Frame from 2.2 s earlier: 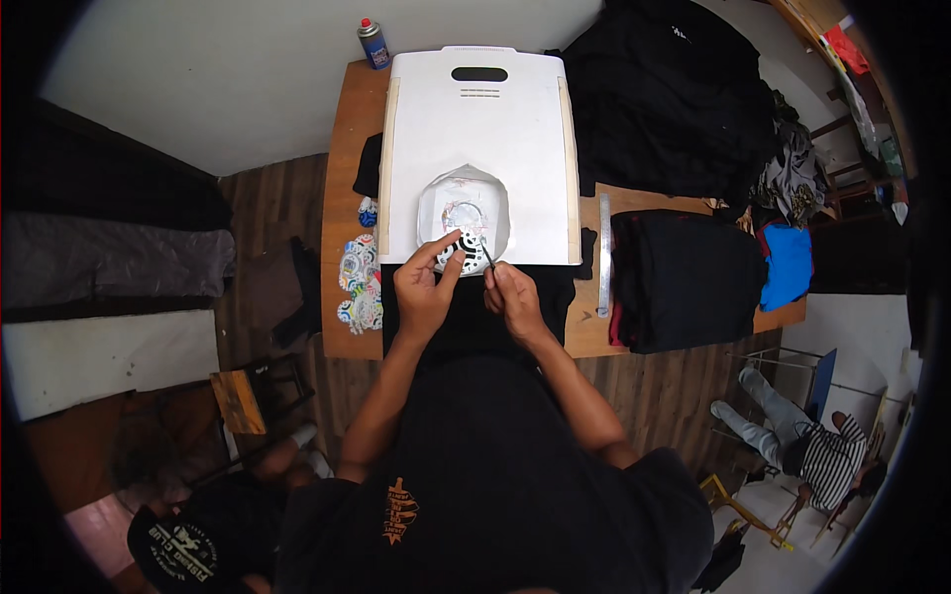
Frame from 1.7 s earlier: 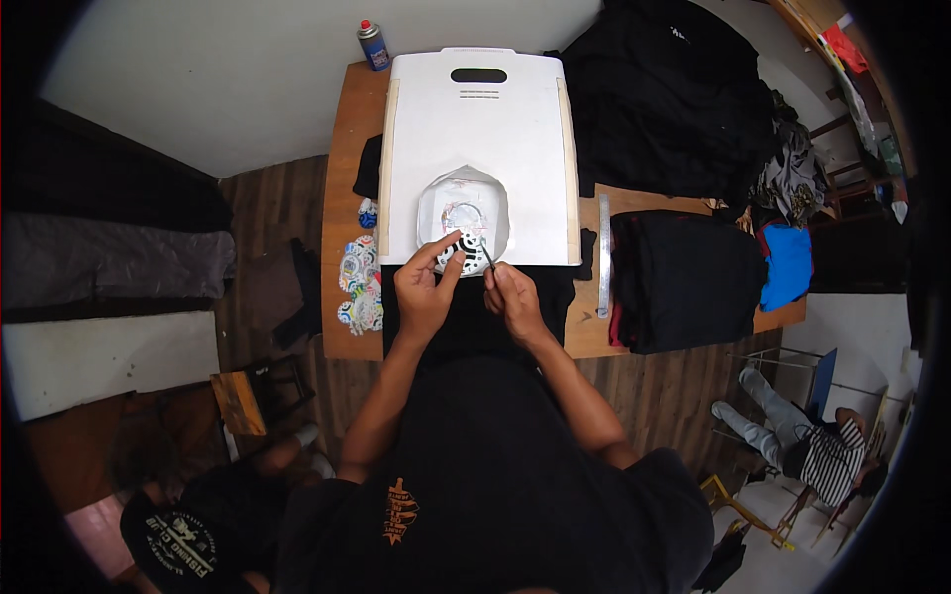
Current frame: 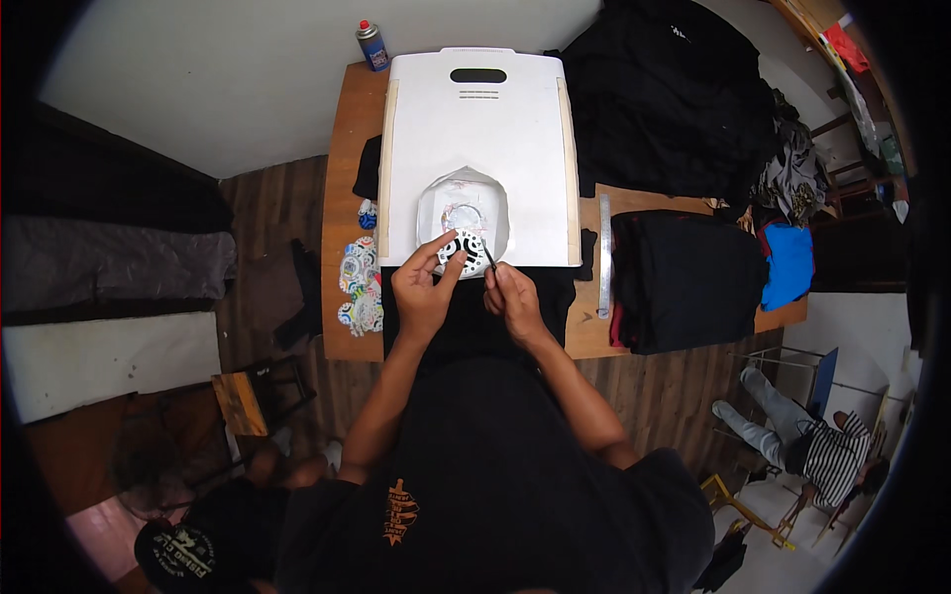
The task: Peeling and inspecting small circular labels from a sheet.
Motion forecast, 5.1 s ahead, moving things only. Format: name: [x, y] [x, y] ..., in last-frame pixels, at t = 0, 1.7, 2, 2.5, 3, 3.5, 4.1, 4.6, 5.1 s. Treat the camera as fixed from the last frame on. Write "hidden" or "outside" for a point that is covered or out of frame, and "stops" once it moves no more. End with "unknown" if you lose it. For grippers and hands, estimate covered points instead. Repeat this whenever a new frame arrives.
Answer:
round black-and-white patterned label: [462, 254] [462, 253] [462, 252] [463, 249] [467, 240] [465, 235] [465, 260] stops

